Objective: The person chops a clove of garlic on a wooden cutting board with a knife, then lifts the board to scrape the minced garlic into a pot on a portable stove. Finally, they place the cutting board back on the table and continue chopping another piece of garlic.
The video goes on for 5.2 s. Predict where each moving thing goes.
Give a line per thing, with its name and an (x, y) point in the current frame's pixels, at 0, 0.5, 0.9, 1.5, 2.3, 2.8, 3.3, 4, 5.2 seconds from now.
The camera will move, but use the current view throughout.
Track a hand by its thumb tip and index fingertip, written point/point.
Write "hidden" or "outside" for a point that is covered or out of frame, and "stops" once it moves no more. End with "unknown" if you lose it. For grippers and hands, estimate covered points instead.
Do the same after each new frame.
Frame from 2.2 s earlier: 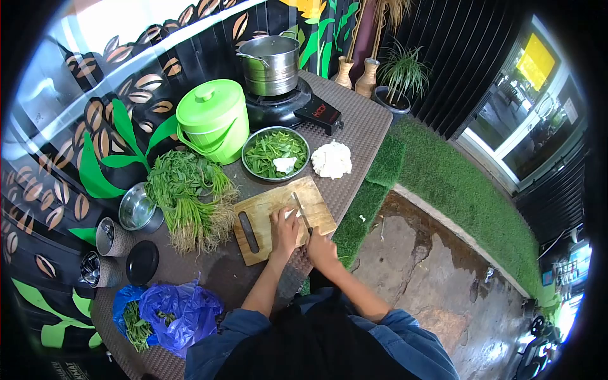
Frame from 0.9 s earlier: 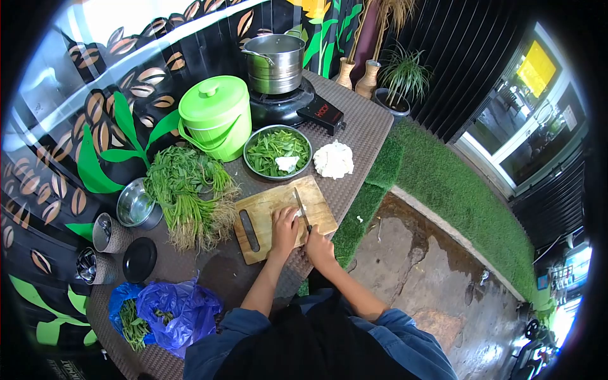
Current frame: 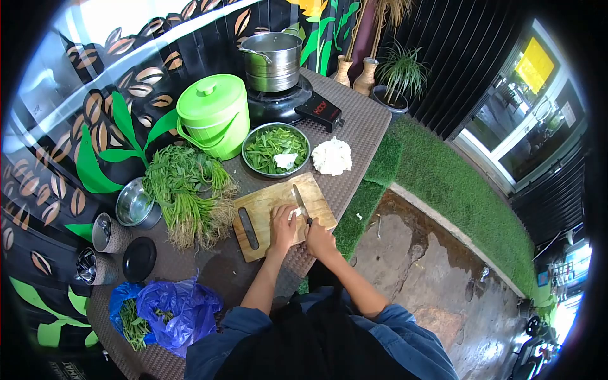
peeled white garlic clove: (295, 212) (296, 212) (296, 213) (288, 214) (295, 225) (292, 222) stops
left hand: (294, 210)/(296, 206) (294, 211)/(295, 206) (294, 211)/(295, 206) (289, 212)/(285, 203) (300, 222)/(300, 217) (295, 218)/(295, 213) stops

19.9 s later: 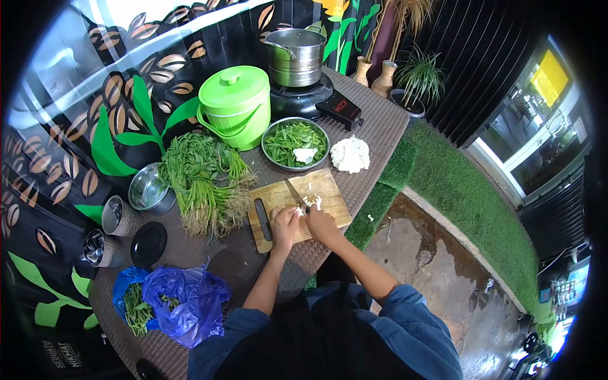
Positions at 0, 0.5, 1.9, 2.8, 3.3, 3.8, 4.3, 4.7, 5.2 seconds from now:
kitchen knife with black handle: (297, 197) (298, 199) (297, 202) (296, 201) (295, 197) (296, 199) (295, 204) (301, 212) (329, 203)
right hand: (306, 214)/(314, 211) (307, 218)/(316, 214) (305, 225)/(312, 220) (304, 222)/(311, 219) (304, 215)/(311, 213) (305, 218)/(311, 214) (306, 224)/(311, 223) (309, 233)/(317, 229) (336, 223)/(342, 223)

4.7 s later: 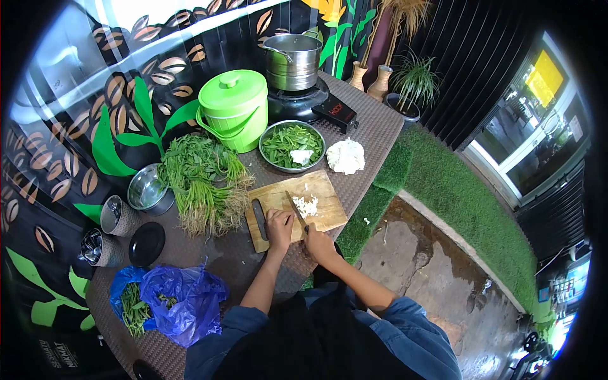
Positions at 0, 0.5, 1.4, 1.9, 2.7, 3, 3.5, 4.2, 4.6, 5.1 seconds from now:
kitchen knife with black handle: (297, 212) (325, 203) (333, 208) (320, 211) (312, 207) (313, 205) (318, 206) (315, 207) (313, 204) (314, 202)
left hand: (292, 212)/(292, 211) (299, 211)/(297, 209) (306, 208)/(317, 204) (299, 209)/(303, 200) (305, 219)/(303, 209) (310, 220)/(307, 207) (310, 217)/(311, 213) stops
right hand: (306, 232)/(314, 228) (332, 221)/(338, 222) (339, 227)/(345, 225) (323, 229)/(330, 229) (320, 223)/(328, 221) (322, 219)/(330, 218) (321, 227)/(330, 226) (318, 228)/(325, 227) (316, 227)/(324, 226) (318, 222)/(325, 220)

